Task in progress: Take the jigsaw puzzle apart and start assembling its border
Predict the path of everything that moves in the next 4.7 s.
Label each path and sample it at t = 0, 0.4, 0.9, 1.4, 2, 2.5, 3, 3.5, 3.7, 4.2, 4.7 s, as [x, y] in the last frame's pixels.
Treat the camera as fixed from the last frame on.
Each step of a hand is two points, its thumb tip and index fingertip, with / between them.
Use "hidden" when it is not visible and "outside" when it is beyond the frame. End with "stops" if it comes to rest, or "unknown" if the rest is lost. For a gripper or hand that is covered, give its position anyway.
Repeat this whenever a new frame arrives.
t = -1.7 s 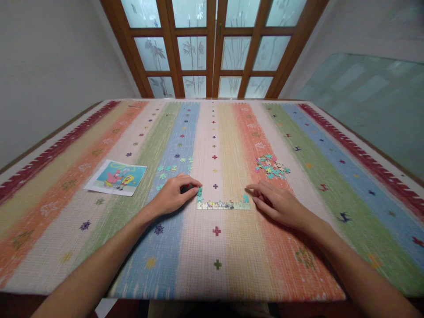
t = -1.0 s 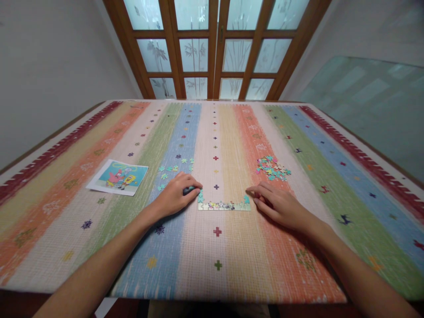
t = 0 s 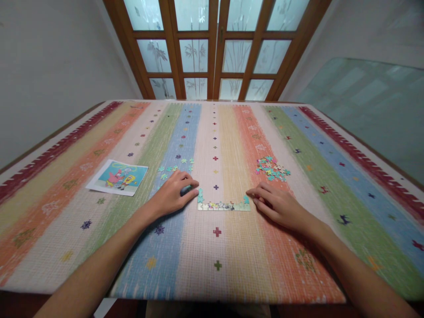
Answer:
left hand: [197, 191]/[199, 189] [200, 195]/[201, 192] [201, 192]/[200, 193] [200, 198]/[200, 195] [200, 208]/[199, 206] [200, 209]/[198, 206] [201, 208]/[197, 208] [200, 209]/[197, 211] [200, 209]/[198, 211] [199, 204]/[200, 200] [200, 203]/[198, 198]
right hand: [258, 201]/[248, 199] [257, 201]/[248, 200] [257, 201]/[247, 200] [257, 200]/[248, 200] [257, 200]/[249, 200] [254, 201]/[248, 200] [251, 207]/[249, 202] stops

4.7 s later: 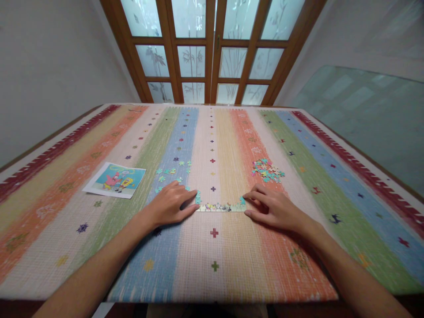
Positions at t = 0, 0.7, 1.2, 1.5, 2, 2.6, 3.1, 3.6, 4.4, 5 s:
turquoise-green jigsaw piece: [159, 189] [162, 188] [165, 188] [168, 197] hidden hidden hidden hidden hidden [163, 208]
left hand: [197, 205]/[195, 199] [170, 181]/[172, 181] [166, 187]/[170, 187] [170, 198]/[169, 194] [172, 207]/[170, 200] [171, 205]/[169, 203] [172, 205]/[170, 201] [170, 207]/[171, 203] [176, 207]/[172, 206] [156, 185]/[149, 189]

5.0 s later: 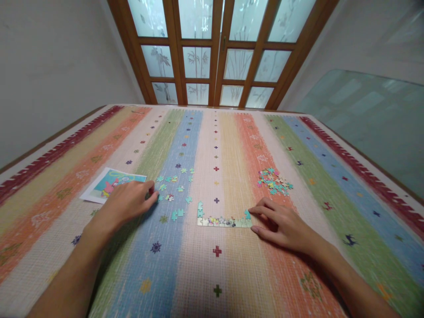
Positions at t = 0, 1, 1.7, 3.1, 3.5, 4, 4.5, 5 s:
left hand: [157, 193]/[149, 197] [157, 200]/[155, 200] [155, 199]/[158, 197] [184, 207]/[183, 199] [187, 205]/[190, 198] [188, 202]/[187, 199] [186, 201]/[186, 201] [183, 203]/[184, 203]

